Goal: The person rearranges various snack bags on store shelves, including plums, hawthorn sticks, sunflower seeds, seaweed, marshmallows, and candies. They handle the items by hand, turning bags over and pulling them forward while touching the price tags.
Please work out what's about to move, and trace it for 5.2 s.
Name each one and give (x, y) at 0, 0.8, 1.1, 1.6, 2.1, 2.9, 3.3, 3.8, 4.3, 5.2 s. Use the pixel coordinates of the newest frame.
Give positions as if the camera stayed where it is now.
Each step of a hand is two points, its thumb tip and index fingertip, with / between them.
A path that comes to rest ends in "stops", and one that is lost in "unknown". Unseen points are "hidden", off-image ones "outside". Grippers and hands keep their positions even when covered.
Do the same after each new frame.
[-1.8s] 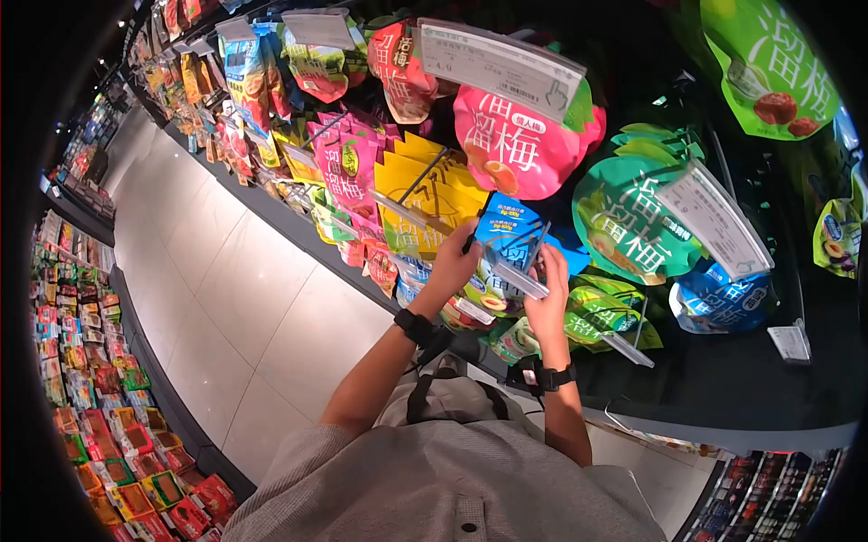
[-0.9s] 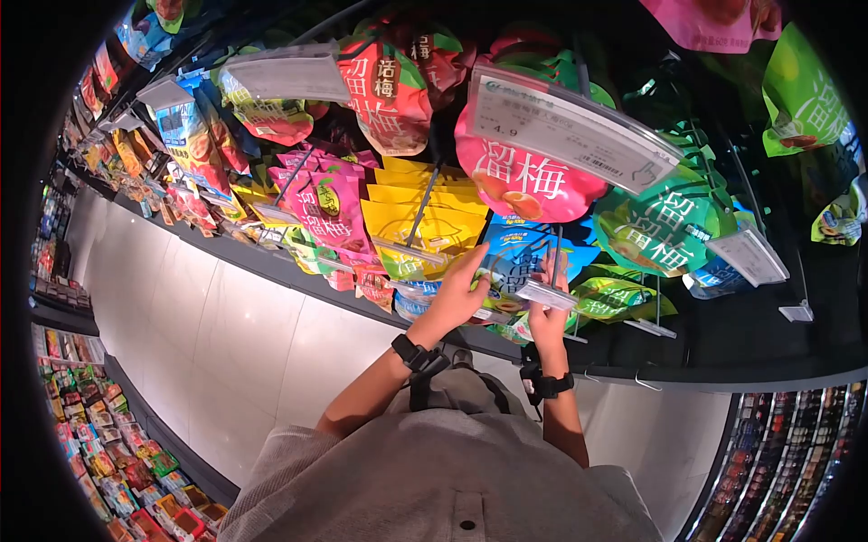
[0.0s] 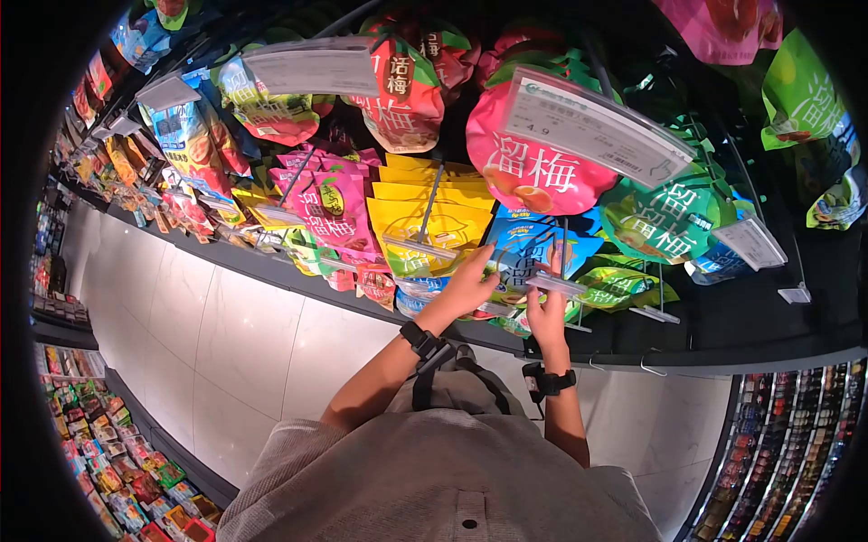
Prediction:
left hand: (496, 275)/(492, 240) (375, 247)/(361, 220) (380, 250)/(372, 225) (371, 259)/(364, 229) (297, 239)/(291, 214) (238, 224)/(229, 207) (246, 247)/(246, 230) (194, 289)/(197, 277) (170, 255)/(173, 245) (168, 184)/(171, 172)
right hand: (533, 291)/(553, 256) (465, 264)/(466, 239) (434, 277)/(433, 255) (391, 275)/(391, 252) (375, 246)/(378, 225) (295, 244)/(295, 219) (276, 276)/(279, 260) (252, 321)/(256, 309) (199, 271)/(202, 263) (181, 184)/(194, 163)

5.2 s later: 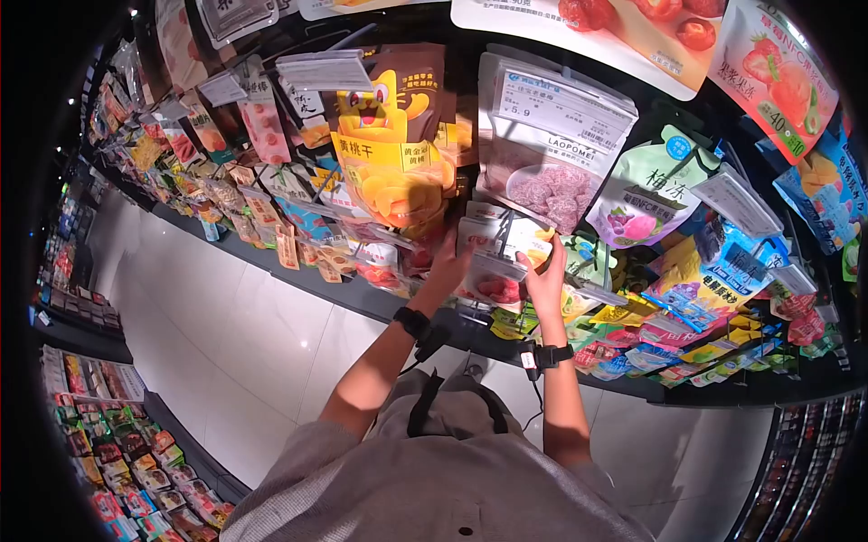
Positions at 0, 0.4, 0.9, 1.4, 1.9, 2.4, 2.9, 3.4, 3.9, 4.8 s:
white preserved plum bag with red fruit picture: (499, 264) (498, 262) (499, 267) (498, 264) (497, 260) (494, 261) (495, 267) (498, 269) (495, 265) (465, 278)
left hand: (474, 243)/(464, 219) (471, 257)/(459, 229) (480, 252)/(461, 217) (487, 236)/(468, 198) (479, 249)/(465, 212) (477, 265)/(466, 228) (476, 287)/(470, 262) (483, 293)/(474, 274) (463, 301)/(454, 273) (323, 241)/(332, 238)
right hand: (521, 255)/(556, 234) (517, 268)/(542, 251) (518, 255)/(555, 242) (521, 238)/(543, 231) (513, 259)/(547, 245) (506, 276)/(535, 263) (494, 287)/(522, 275) (492, 301)/(515, 285) (481, 308)/(503, 291) (480, 308)/(476, 319)

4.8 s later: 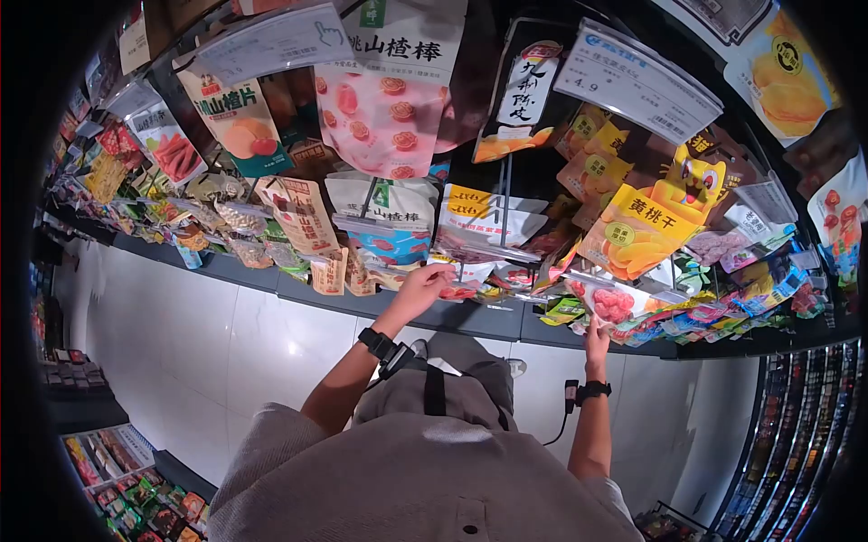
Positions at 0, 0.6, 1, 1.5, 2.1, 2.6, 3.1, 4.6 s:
beige hawthorn stick bag: (301, 217) (301, 217) (301, 217) (301, 217) (301, 217) (301, 217) (301, 217) (275, 206)
left hand: (449, 276)/(453, 269) (458, 237)/(444, 203) (436, 247)/(442, 226) (354, 231)/(336, 206) (396, 296)/(407, 279) (339, 359)/(349, 345) (221, 285)/(244, 263) (255, 185)/(259, 177)
right hand: (593, 316)/(587, 325) (511, 260)/(537, 239) (522, 252)/(529, 249) (520, 255)/(520, 263) (458, 295)/(459, 280) (423, 360)/(431, 344) (345, 319)/(378, 278) (310, 190)/(343, 164)

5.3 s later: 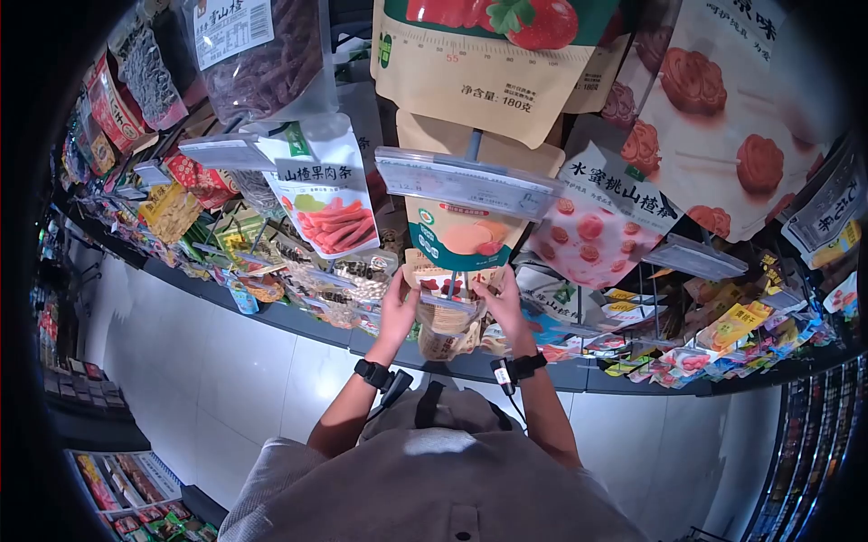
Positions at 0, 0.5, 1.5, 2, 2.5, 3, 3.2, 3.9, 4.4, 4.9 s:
beige hawthorn stick bag: (449, 294) (451, 303) (441, 303) (406, 284) stops
clear and gold bag of pale seeds: (366, 282) (366, 282) (366, 282) (366, 282) (348, 275) (344, 274) (344, 273) (348, 274) (344, 273) (337, 273)
left hand: (416, 286)/(406, 266) (426, 302)/(408, 274) (356, 313)/(365, 303) (318, 274)/(318, 252) (316, 261)/(326, 256) (314, 250)/(326, 255) (312, 249)/(324, 254) (334, 251)/(345, 249) (326, 256)/(336, 254) (309, 257)/(321, 256)
right hand: (475, 283)/(489, 262) (474, 317)/(493, 288) (471, 323)/(474, 324) (438, 321)/(436, 329) (382, 282)/(390, 252) (370, 275)/(372, 252) (370, 275)/(372, 254) (359, 272)/(352, 243) (348, 267)/(346, 241) (351, 269)/(357, 245)

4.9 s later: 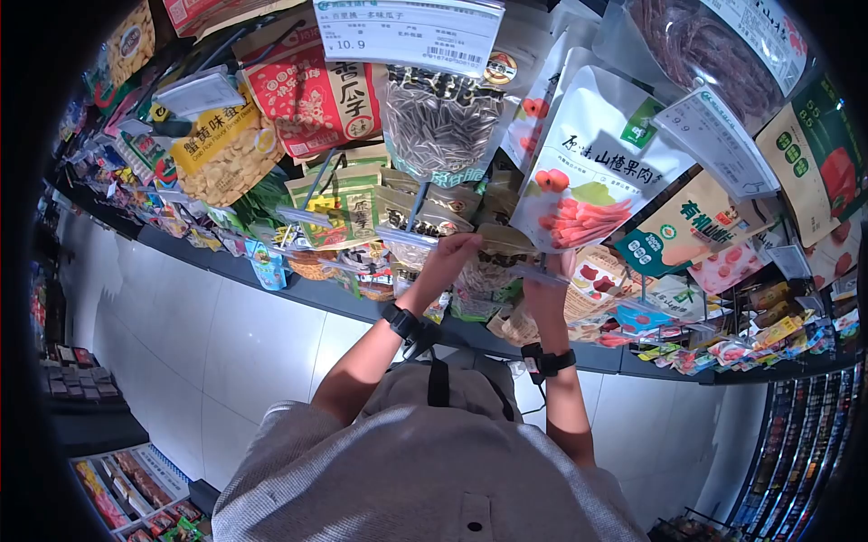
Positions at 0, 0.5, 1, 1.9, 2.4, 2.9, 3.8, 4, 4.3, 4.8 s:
right hand: (530, 260)/(548, 236) (532, 275)/(545, 248) (555, 276)/(571, 253) (527, 258)/(536, 239) (524, 259)/(537, 239) (516, 277)/(524, 257) (522, 313)/(532, 274) (523, 317)/(526, 276) (513, 305)/(521, 285) (505, 304)/(512, 277)

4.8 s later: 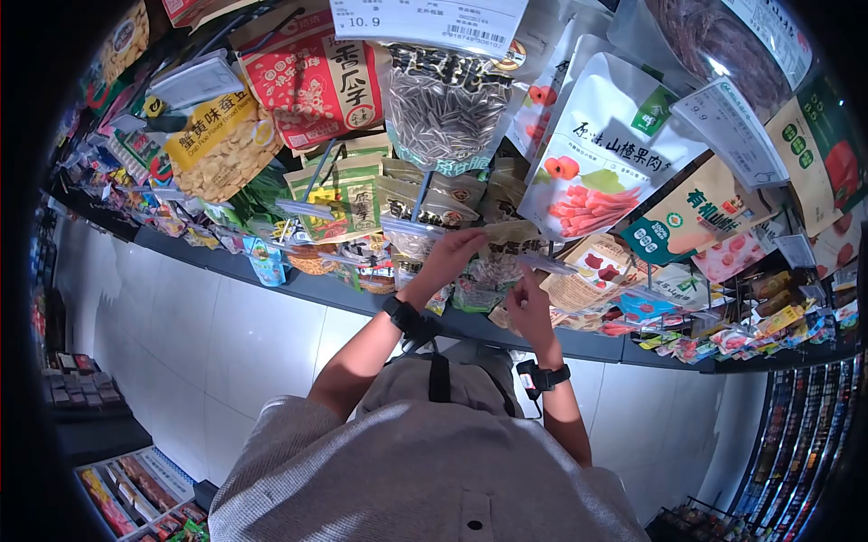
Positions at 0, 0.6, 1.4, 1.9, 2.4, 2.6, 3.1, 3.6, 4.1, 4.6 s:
left hand: (482, 240)/(487, 236) (482, 239)/(485, 235) (484, 241)/(488, 239) (483, 246)/(488, 243) (460, 290)/(471, 283) (438, 315)/(448, 306) (382, 302)/(394, 295) (363, 225)/(373, 212) (379, 211)/(383, 189) (381, 216)/(385, 191)
right hand: (511, 294)/(518, 266) (510, 289)/(518, 266) (515, 288)/(530, 254) (531, 313)/(540, 267) (528, 348)/(534, 315) (504, 359)/(512, 356) (471, 346)/(479, 345) (426, 281)/(462, 237) (431, 275)/(468, 229) (447, 281)/(465, 223)

